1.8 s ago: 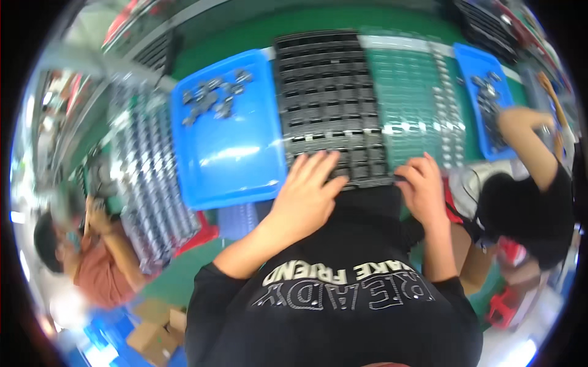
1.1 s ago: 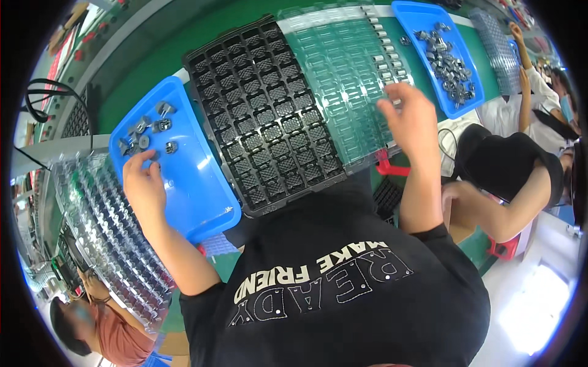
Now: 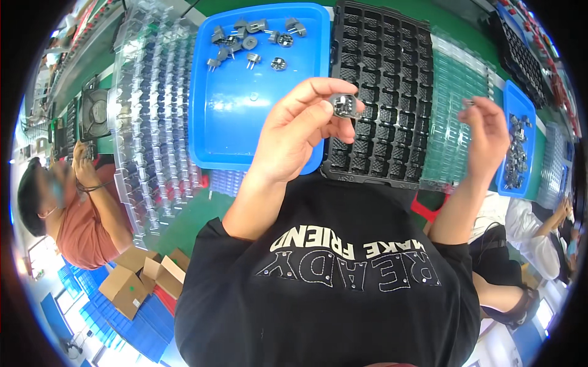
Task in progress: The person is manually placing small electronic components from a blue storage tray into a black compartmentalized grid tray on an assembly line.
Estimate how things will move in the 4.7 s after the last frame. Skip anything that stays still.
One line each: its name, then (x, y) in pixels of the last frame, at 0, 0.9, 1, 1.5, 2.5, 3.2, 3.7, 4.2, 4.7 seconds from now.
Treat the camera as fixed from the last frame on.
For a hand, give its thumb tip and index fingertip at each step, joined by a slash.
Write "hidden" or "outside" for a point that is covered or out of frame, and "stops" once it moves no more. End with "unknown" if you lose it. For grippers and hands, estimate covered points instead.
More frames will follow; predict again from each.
grey round plug housing: (343, 106) (371, 138) (373, 137) (353, 154) (339, 196) (433, 118) (431, 94) (432, 37) (429, 36)
small silver electronic insert: (468, 104) (375, 139) (377, 138) hidden hidden hidden hidden hidden hidden
left hand: (323, 99)/(344, 85) (356, 119)/(375, 113) (355, 121)/(375, 115) (338, 129)/(354, 123) (332, 172)/(339, 158) (362, 138)/outside unknown
right hand: (471, 108)/(472, 98) (369, 148)/(384, 128) (368, 150)/(384, 129) (355, 159)/(368, 143) (345, 192)/(354, 188) (433, 126)/(440, 128) (431, 104)/(440, 105) (431, 45)/(432, 42) (444, 57)/(446, 46)

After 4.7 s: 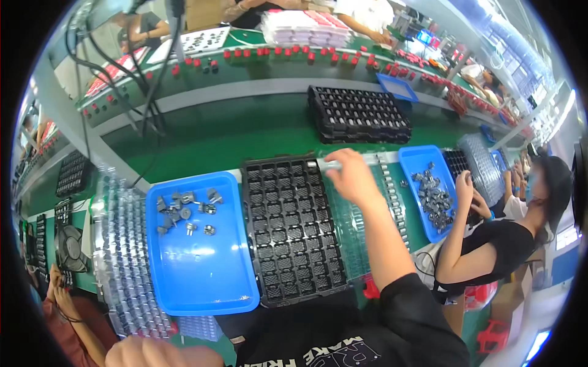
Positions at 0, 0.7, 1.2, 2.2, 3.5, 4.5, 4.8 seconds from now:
grey round plug housing: hidden hidden (221, 194) (206, 232) (240, 278) (314, 175) (315, 168)
small silver electronic insert: hidden hidden (392, 205) (287, 270) (253, 279) hidden hidden
right hand: (331, 171)/(330, 161) (395, 204)/(397, 202) (392, 208)/(393, 203) (288, 272)/(284, 263) (253, 285)/(254, 271) (321, 176)/(321, 175) (320, 174)/(318, 171)

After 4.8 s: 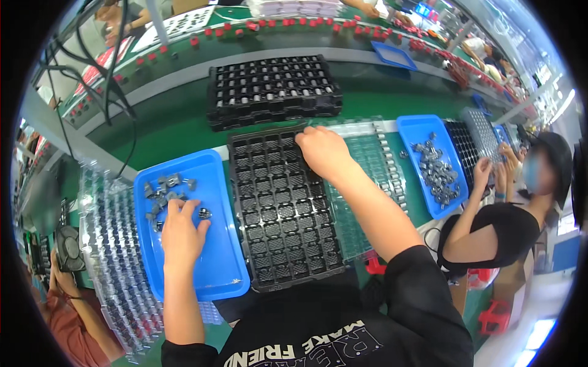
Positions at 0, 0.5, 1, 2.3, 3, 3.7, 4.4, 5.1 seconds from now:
grey round plug housing: hidden (208, 232) (224, 243) (243, 253) (302, 156) (303, 163) stops
grey round plug housing: hidden hidden hidden hidden hidden (186, 220) (229, 236) (231, 254)
small silver electronic insert: hidden hidden (387, 183) (258, 255) hidden hidden hidden hidden
small silver electronic insert: hidden hidden hidden hidden hidden hidden (312, 215) (253, 254)
left hand: (203, 223)/(196, 207) (214, 242)/(210, 222) (220, 247)/(230, 220) (247, 263)/(245, 238) (192, 224)/(194, 204) (187, 229)/(184, 216) (230, 237)/(239, 215) (245, 262)/(246, 234)
right hand: (307, 147)/(305, 144) (382, 185)/(388, 181) (390, 186)/(387, 180) (256, 261)/(252, 243) (314, 164)/(309, 161) (384, 195)/(388, 192) (316, 218)/(316, 205) (251, 261)/(254, 245)

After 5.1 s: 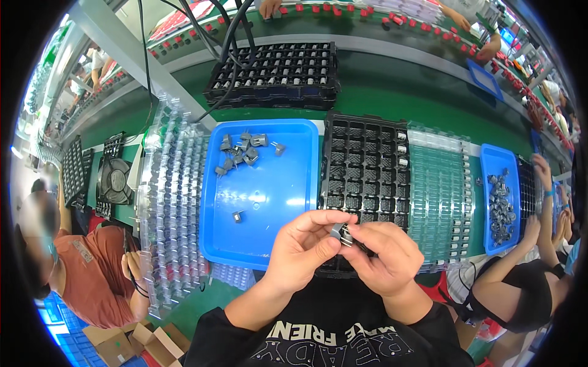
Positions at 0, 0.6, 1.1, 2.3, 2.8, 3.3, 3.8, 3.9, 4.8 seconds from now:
grey round plug housing: (341, 233) (392, 183) (405, 168) (404, 174) stops
grey round plug housing: (238, 217) (247, 211) (253, 207) (337, 229) (342, 239) (330, 238) (348, 187) (345, 173) (388, 131)
small silver electronic insert: hidden hidden hidden (432, 218) (346, 245) (336, 243) hidden hidden hidden
left hand: (337, 243)/(343, 215) (271, 225)/(258, 190) (249, 212)/(250, 195) (327, 232)/(335, 212) (327, 249)/(327, 218) (325, 248)/(318, 218) (345, 201)/(341, 177) (347, 188)/(342, 162) (256, 186)/(259, 168)
right hand: (340, 243)/(354, 229) (395, 192)/(398, 190) (403, 179)/(400, 174) (435, 220)/(438, 214) (342, 251)/(356, 233) (334, 250)/(341, 232) (353, 190)/(355, 184) (354, 176)/(356, 173) (455, 234)/(465, 222)

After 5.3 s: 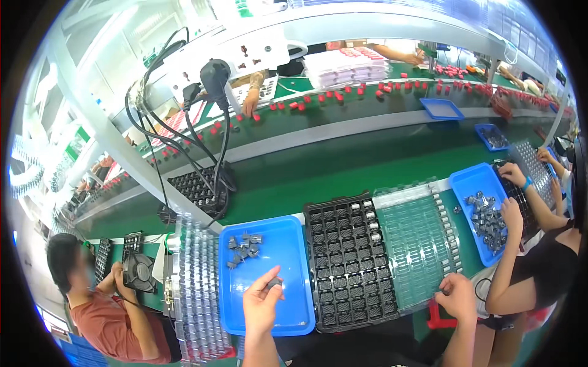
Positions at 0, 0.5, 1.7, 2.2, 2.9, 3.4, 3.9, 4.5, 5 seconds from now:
grey round plug housing: (275, 283) (286, 280) (312, 284) (336, 204) (340, 208) stops
grey round plug housing: hidden hidden hidden hidden (259, 255) (274, 288) (279, 286) (286, 283) (298, 285)
small silver electronic insert: hidden (434, 290) (319, 284) hidden hidden hidden hidden hidden hidden
small silver electronic insert: hidden hidden hidden hidden hidden hidden hidden (418, 182) (338, 278)
left hand: (282, 285)/(279, 273) (295, 284)/(293, 262) (315, 297)/(307, 280) (263, 244)/(261, 234) (261, 258)/(261, 251) (281, 290)/(276, 285) outside/(344, 366) (286, 277)/(295, 269) (296, 288)/(306, 270)
right hand: (439, 296)/(446, 289) (435, 291)/(435, 287) (321, 293)/(329, 285) (342, 206)/(341, 205) (421, 182)/(429, 176) (428, 184)/(432, 180) (440, 179)/(437, 178) (422, 177)/(420, 173) (339, 276)/(335, 268)

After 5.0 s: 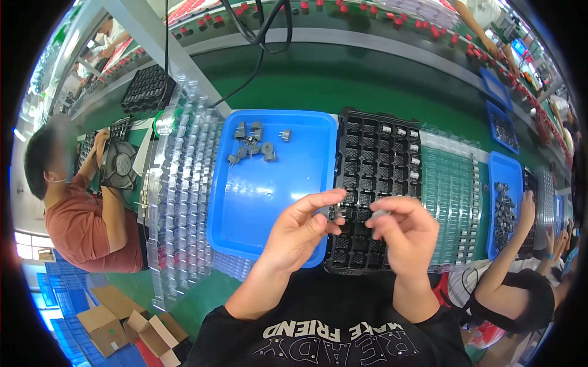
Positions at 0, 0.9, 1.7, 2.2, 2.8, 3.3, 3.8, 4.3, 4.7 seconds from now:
grey round plug housing: (328, 212) (339, 234) (366, 161) (371, 126) stops
grey round plug housing: hidden hidden hidden hidden (285, 175) (315, 189) (339, 228) (337, 235) (340, 236)
small silver electronic insert: (379, 216) (344, 239) hidden hidden hidden hidden hidden hidden hidden
small silver electronic insert: hidden hidden hidden hidden hidden hidden (364, 229) (343, 238) (342, 236)
left hand: (323, 214)/(337, 192) (329, 230)/(343, 219) (322, 220)/(313, 184) (280, 151)/(281, 134) (298, 179)/(297, 174) (301, 189)/(310, 174) (323, 222)/(344, 212) (321, 234)/(340, 219) (330, 243)/(341, 227)
right hand: (380, 213)/(379, 201) (342, 245)/(345, 230) (374, 164)/(378, 164) (398, 134)/(399, 122) (468, 155)/(474, 156) (481, 154)/(481, 150) (368, 233)/(369, 223) (341, 244)/(345, 228) (342, 247)/(350, 235)

